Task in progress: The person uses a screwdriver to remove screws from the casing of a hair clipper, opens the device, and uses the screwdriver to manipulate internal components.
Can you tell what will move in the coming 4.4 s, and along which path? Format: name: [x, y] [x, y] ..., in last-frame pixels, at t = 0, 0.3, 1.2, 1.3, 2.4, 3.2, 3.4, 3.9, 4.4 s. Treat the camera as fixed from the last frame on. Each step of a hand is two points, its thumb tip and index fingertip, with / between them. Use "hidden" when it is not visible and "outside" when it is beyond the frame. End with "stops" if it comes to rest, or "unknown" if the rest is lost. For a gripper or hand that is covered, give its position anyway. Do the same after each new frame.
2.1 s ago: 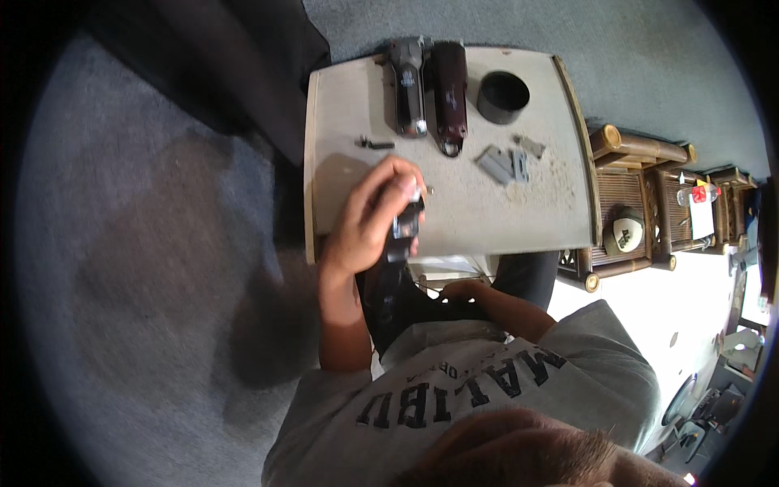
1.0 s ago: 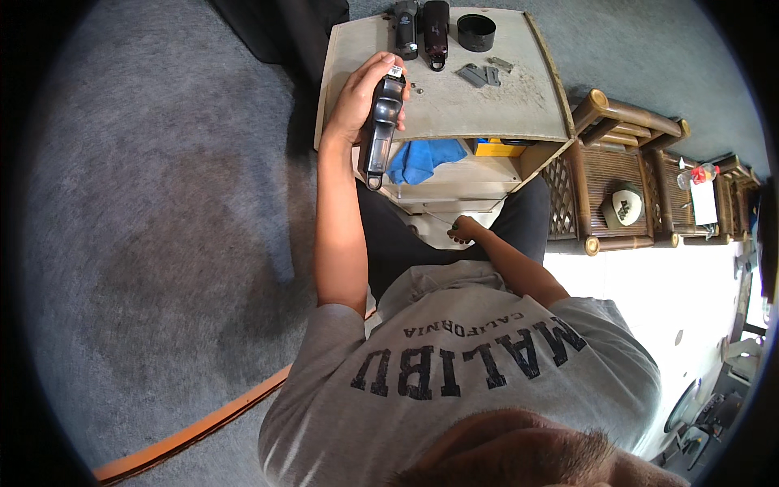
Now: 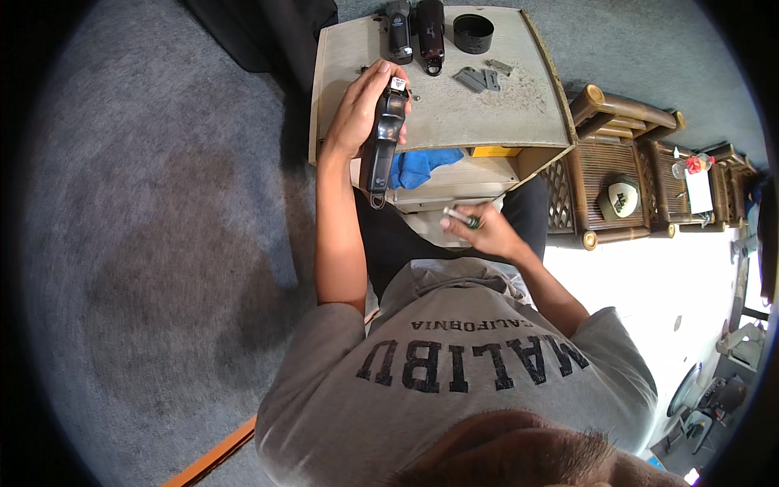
green-handled screwdriver: [464, 219] [442, 85] [423, 84] [423, 87] [424, 99] [435, 88] [432, 95] [451, 80] [445, 92]
small silver metal bracket: [398, 84] [401, 85] [407, 91] [406, 92] hidden hidden hidden [426, 90] [426, 90]
right hand: [444, 224]/[449, 223] [431, 94]/[429, 78] [411, 96]/[407, 77] [414, 97]/[411, 78] [419, 103]/[415, 87] [445, 93]/[445, 80] [444, 101]/[442, 87] [454, 91]/[450, 72] [446, 99]/[441, 81]

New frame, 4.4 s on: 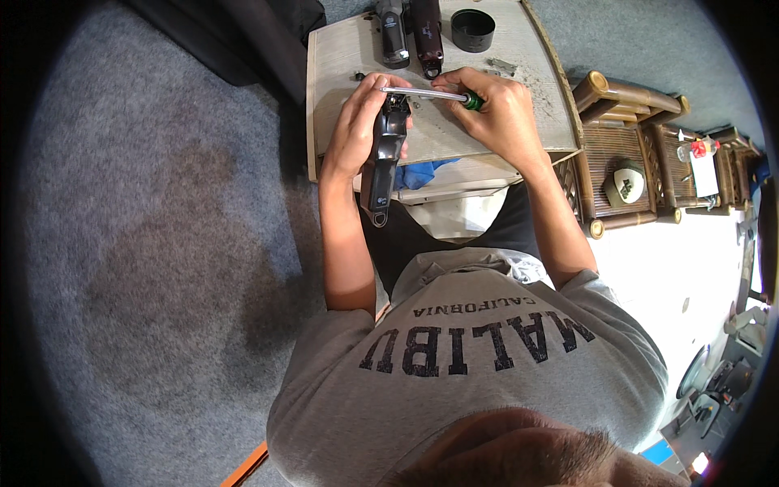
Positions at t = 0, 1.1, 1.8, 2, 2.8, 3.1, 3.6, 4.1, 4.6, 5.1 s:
maroon and black hair clipper: [386, 157] [384, 156] [384, 156] [386, 155] [382, 155] [383, 153] [382, 153] [381, 152] [374, 144] [352, 138]
green-handled screwdriver: [447, 96] [427, 111] [448, 90] [445, 92] [458, 85] [456, 88] [455, 89] stops
left hand: [381, 81]/[406, 90] [385, 79]/[407, 90] [383, 80]/[406, 91] [384, 83]/[407, 92] [378, 80]/[408, 93] [371, 90]/[401, 89] [367, 92]/[394, 85] [368, 98]/[396, 83] [360, 85]/[375, 73] [330, 79]/[362, 68]
right hand: [448, 103]/[442, 84] [424, 114]/[417, 99] [456, 97]/[454, 82] [453, 99]/[452, 84] [457, 96]/[459, 79] [457, 97]/[457, 81] stops

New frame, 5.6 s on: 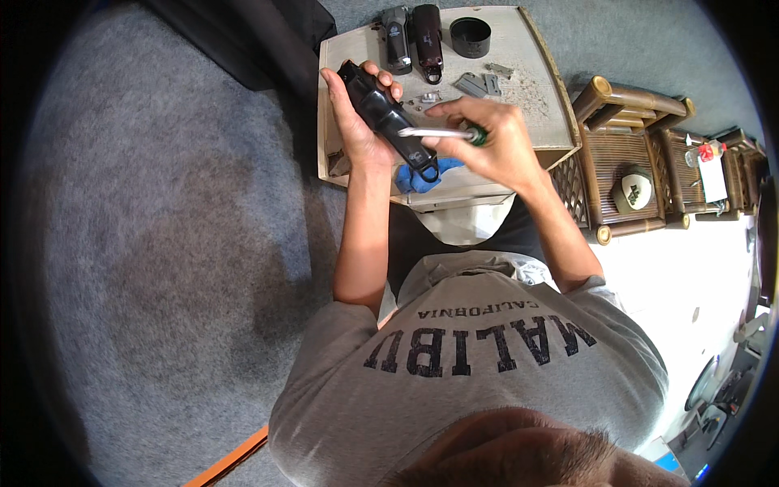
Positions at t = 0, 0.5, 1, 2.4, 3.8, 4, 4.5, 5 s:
maroon and black hair clipper: [387, 119] [389, 105] [358, 114] [389, 123] [403, 129] stops
green-handled screwdriver: [453, 133] [422, 150] [460, 128] [474, 117] [491, 122] stops
left hand: [317, 76]/[360, 67] [321, 99]/[366, 79] [315, 83]/[366, 63] [380, 91]/[401, 66] [408, 99]/[419, 76] [411, 101]/[421, 78] stops
right hand: [431, 143]/[436, 116] [419, 155]/[422, 108] [454, 149]/[469, 125] [481, 142]/[466, 108] [507, 140]/[502, 94] [506, 138]/[500, 89] stops

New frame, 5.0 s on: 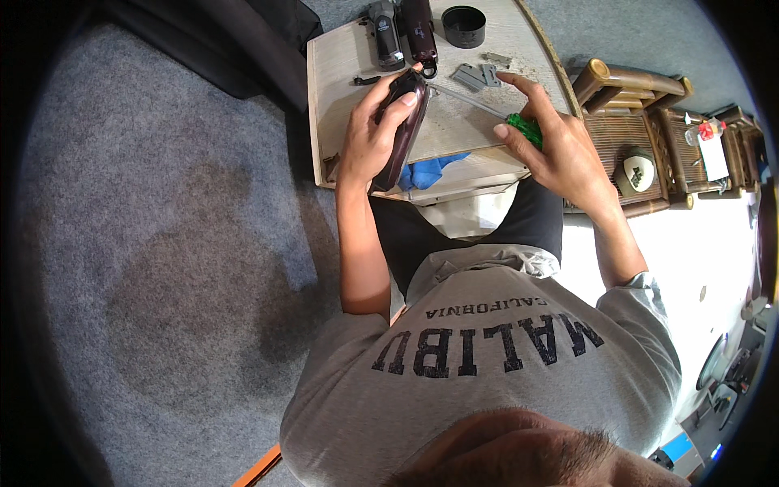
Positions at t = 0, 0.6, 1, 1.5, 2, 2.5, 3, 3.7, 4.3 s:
maroon and black hair clipper: [403, 128] [373, 121] [359, 123] stops
green-handled screwdriver: [497, 113] [462, 86] [445, 85] [445, 87] [444, 92] [442, 93] [443, 82] stops
left hand: [411, 96]/[418, 72] [375, 81]/[386, 63] [361, 84]/[371, 76] [367, 82]/[372, 76] [363, 86]/[370, 77] [362, 85]/[371, 76] stops
right hand: [506, 131]/[502, 78] [485, 95]/[477, 50] [451, 93]/[435, 49] [453, 98]/[444, 50] [463, 92]/[470, 80] [462, 104]/[466, 85] [463, 95]/[470, 79] [462, 99]/[465, 82] [463, 98]/[467, 75]

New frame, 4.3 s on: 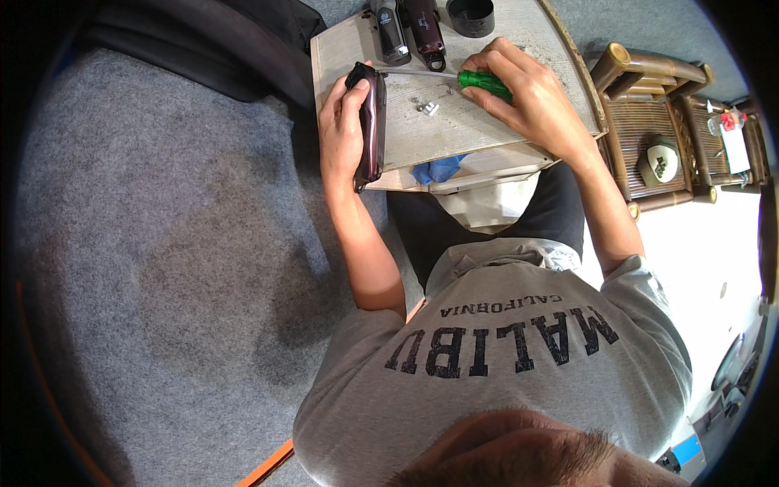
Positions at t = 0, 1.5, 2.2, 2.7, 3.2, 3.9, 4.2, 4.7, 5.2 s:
right hand: [473, 91]/[476, 67] [478, 88]/[455, 63] [477, 88]/[454, 60] [476, 87]/[458, 60] [477, 88]/[458, 62] [475, 89]/[472, 67] stops

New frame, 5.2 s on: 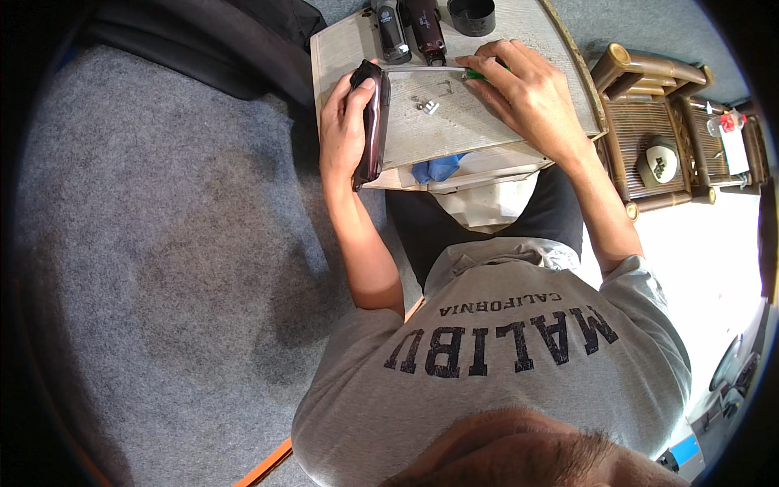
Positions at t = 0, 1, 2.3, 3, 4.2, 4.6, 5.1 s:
green-handled screwdriver: [455, 71] [394, 58] [394, 50] stops
left hand: [366, 83]/[377, 73] [377, 86]/[385, 80] [378, 90]/[389, 75] stops
right hand: [475, 86]/[468, 65] [397, 77]/[405, 65] [399, 80]/[402, 68] [403, 80]/[396, 65] [400, 80]/[395, 70] [403, 81]/[403, 67] [405, 80]/[408, 69]

